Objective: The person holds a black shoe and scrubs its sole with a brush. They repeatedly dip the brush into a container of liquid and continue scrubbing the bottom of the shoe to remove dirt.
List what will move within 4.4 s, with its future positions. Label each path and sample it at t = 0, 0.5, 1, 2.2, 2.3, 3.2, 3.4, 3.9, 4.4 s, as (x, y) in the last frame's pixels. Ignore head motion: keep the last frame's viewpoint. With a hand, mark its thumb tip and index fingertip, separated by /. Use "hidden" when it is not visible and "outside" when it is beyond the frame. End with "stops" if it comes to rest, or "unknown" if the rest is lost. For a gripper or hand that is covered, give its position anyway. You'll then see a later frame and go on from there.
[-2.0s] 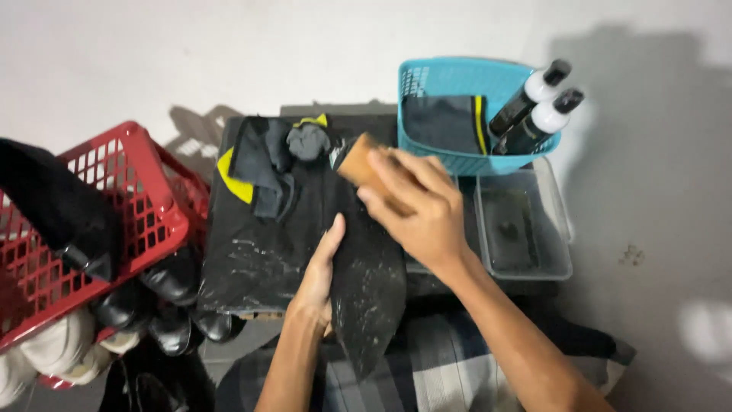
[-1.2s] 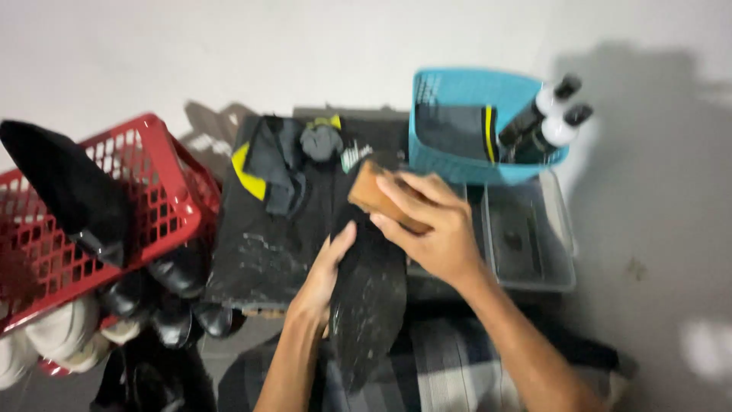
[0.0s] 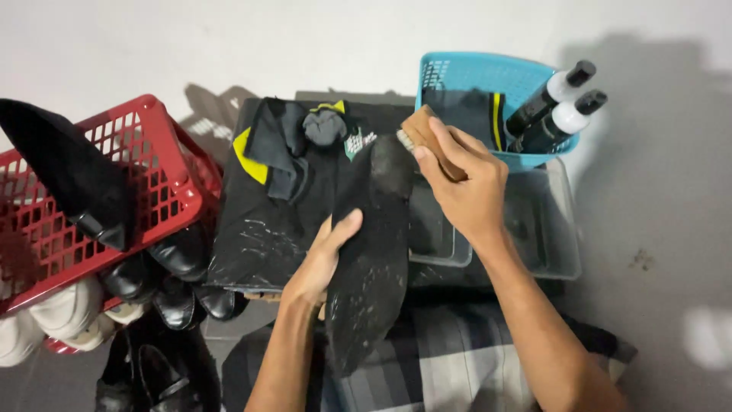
black pointed flat shoe: (372, 250) (368, 249) (359, 248) (370, 239) (371, 242) (367, 255) (361, 259) (344, 221) (365, 232)
wooden scrub brush: (430, 142) (394, 163) (392, 188) (404, 153) (425, 136) (396, 190) (379, 234) (375, 246) (404, 214)
left hand: (361, 213)/(361, 201) (358, 203)/(355, 196) (352, 201)/(358, 192) (335, 191)/(370, 193) (351, 195)/(391, 207) (349, 198)/(383, 200) (339, 198)/(365, 202) (327, 160)/(321, 183) (339, 183)/(359, 181)
right hand: (422, 147)/(431, 118) (390, 182)/(397, 154) (385, 202)/(394, 170) (393, 170)/(408, 133) (414, 151)/(431, 115) (389, 208)/(387, 174) (371, 256)/(370, 223) (373, 267)/(370, 235) (396, 228)/(395, 196)

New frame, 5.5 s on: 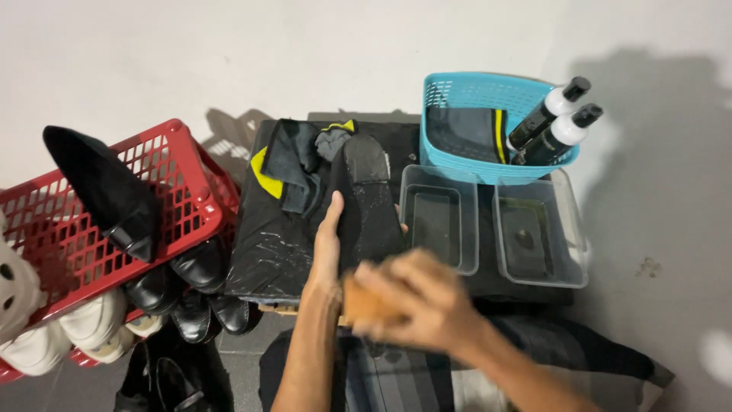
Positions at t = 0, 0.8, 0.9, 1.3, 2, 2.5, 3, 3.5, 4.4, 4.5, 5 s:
black pointed flat shoe: (367, 232) (366, 261) (370, 266) (357, 247) (372, 208) (390, 217) (419, 246) (370, 185) (357, 177) (361, 178) (366, 177)
wooden scrub brush: (372, 303) (389, 223) (399, 217) (378, 281) (405, 251) (430, 224) (418, 218) (416, 231) (351, 280) (377, 235) (393, 207)
left hand: (343, 192)/(386, 202) (355, 201)/(374, 211) (361, 203)/(381, 214) (330, 204)/(357, 202) (373, 150)/(376, 164) (388, 211)/(393, 198) (402, 212)/(399, 198) (357, 181)/(357, 157) (335, 183)/(339, 156) (340, 185)/(343, 159) (344, 185)/(346, 164)
right hand: (358, 330)/(364, 271) (369, 237)/(386, 194) (382, 226)/(399, 186) (361, 296)/(380, 247) (387, 262)/(403, 222) (411, 237)/(428, 198) (400, 229)/(420, 188) (399, 245)/(414, 202) (348, 290)/(344, 252) (375, 245)/(377, 203) (384, 222)/(389, 188)

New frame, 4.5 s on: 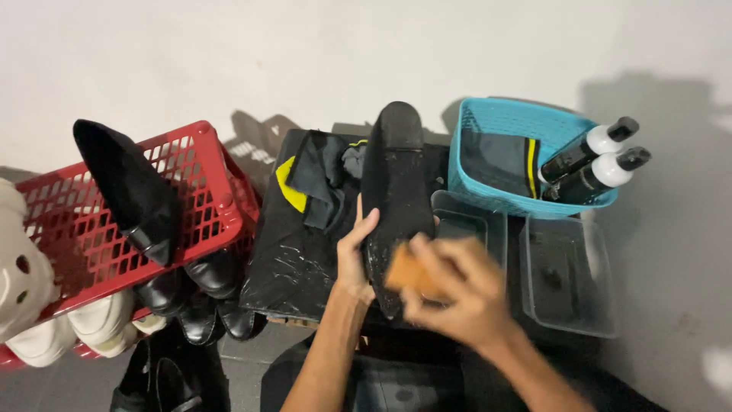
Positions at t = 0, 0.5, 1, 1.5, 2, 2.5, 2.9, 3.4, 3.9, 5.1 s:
black pointed flat shoe: (398, 206) (402, 204) (402, 204) (394, 203) (398, 205) (389, 202) (414, 206) (420, 211) (410, 206) (386, 218)
wooden scrub brush: (415, 272) (436, 244) (393, 294) (414, 258) (434, 248) (580, 269) (563, 255) (557, 225) (427, 267) (441, 270)
left hand: (376, 212)/(379, 183) (380, 212)/(380, 187) (391, 204)/(412, 205) (382, 203)/(408, 210) (385, 207)/(408, 210) (365, 198)/(414, 192) (390, 200)/(440, 199) (414, 200)/(405, 178) (397, 202)/(398, 189) (360, 211)/(390, 213)
right hand: (411, 282)/(420, 240) (423, 258)/(434, 225) (391, 308)/(391, 286) (414, 279)/(411, 251) (425, 271)/(431, 241) (582, 272)/(582, 253) (549, 264)/(571, 241) (551, 246)/(559, 203) (426, 285)/(422, 257) (454, 294)/(461, 263)

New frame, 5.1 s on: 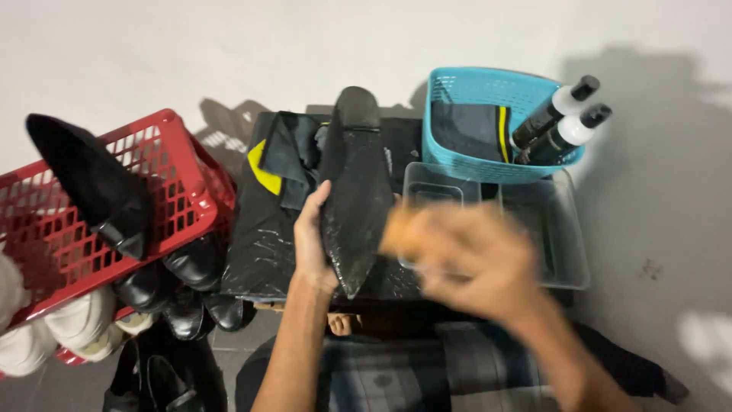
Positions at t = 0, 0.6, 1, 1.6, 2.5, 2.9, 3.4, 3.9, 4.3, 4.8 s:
black pointed flat shoe: (356, 191) (376, 185) (381, 182) (366, 182) (378, 197) (356, 198) (356, 205) (352, 200) (357, 187) (353, 189)
wooden scrub brush: (409, 235) (533, 226) (533, 222) (363, 259) (423, 197) (401, 209) (387, 226) (381, 217) (365, 243) (346, 276)
left hand: (329, 186)/(359, 187) (361, 179)/(357, 163) (370, 173)/(367, 164) (338, 180)/(344, 170) (355, 195)/(356, 183) (335, 200)/(342, 187) (333, 200)/(352, 199) (334, 198)/(346, 190) (325, 201)/(354, 200) (313, 200)/(332, 203)
right hand: (424, 258)/(428, 226) (525, 237)/(541, 219) (535, 231)/(541, 206) (372, 278)/(363, 251) (416, 209)/(422, 173) (394, 225)/(395, 187) (383, 243)/(381, 206) (380, 234)/(380, 204) (364, 259)/(373, 230) (345, 293)/(343, 263)

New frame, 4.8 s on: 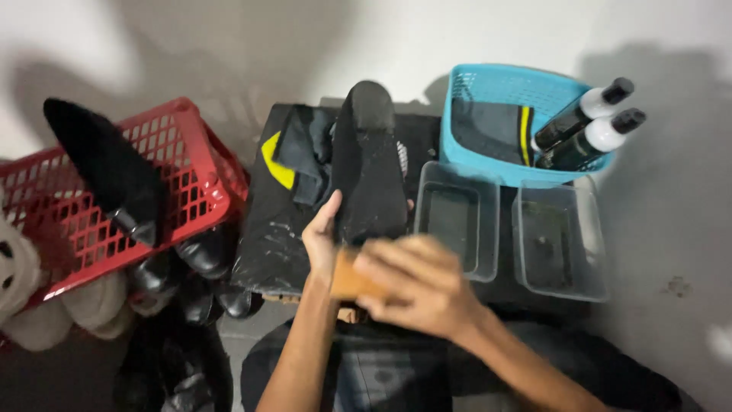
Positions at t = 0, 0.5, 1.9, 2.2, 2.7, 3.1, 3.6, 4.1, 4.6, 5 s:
black pointed flat shoe: (369, 185) (375, 187) (382, 194) (375, 197) (382, 208) (382, 197) (377, 196) (382, 191) (375, 186) (367, 187)
wooden scrub brush: (361, 277) (394, 232) (389, 226) (404, 201) (404, 201) (428, 186) (408, 216) (399, 243) (414, 197) (399, 219)
left hand: (328, 195)/(348, 198) (348, 193)/(372, 188) (349, 190)/(373, 188) (346, 191)/(372, 195) (360, 209)/(380, 211) (341, 198)/(377, 190) (345, 221)/(370, 197) (341, 221)/(365, 197) (327, 187)/(372, 185) (321, 191)/(361, 188)
right hand: (360, 294)/(360, 264) (391, 251)/(395, 217) (382, 242)/(386, 209) (396, 217)/(401, 181) (400, 216)/(405, 180) (423, 199)/(429, 163) (400, 229)/(402, 196) (390, 263)/(387, 227) (407, 217)/(412, 188) (393, 239)/(395, 208)

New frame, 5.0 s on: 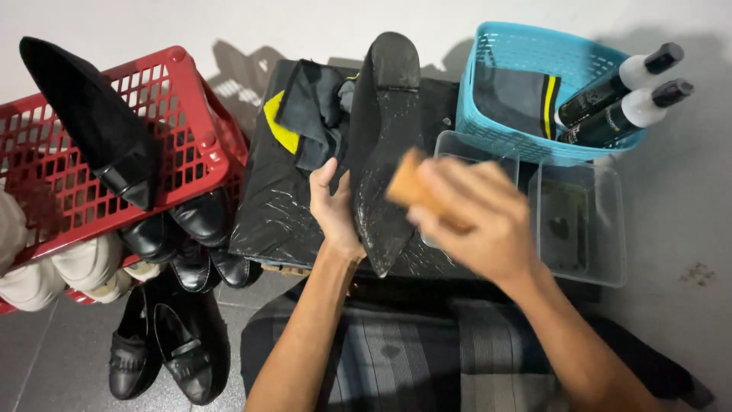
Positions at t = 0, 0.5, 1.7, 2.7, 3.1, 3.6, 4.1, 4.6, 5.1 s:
black pointed flat shoe: (383, 153) (378, 153) (399, 160) (419, 167) (424, 180) (435, 185) (438, 186) (410, 151) (359, 130)
wooden scrub brush: (421, 189) (420, 189) (439, 156) (504, 105) (501, 100) (528, 88) (510, 110) (459, 135) (392, 210)
left hand: (333, 155)/(377, 154) (326, 159)/(366, 156) (354, 162)/(391, 168) (355, 173)/(388, 183) (370, 177)/(403, 185) (412, 220)/(412, 201) (421, 215)/(414, 198) (381, 124)/(421, 139) (330, 115)/(366, 124)
right hand: (413, 211)/(418, 176) (411, 211)/(417, 175) (429, 177)/(439, 144) (489, 124)/(517, 79) (490, 125)/(508, 86) (515, 108)/(540, 70) (497, 135)/(516, 94) (451, 157)/(467, 121) (404, 227)/(397, 204)

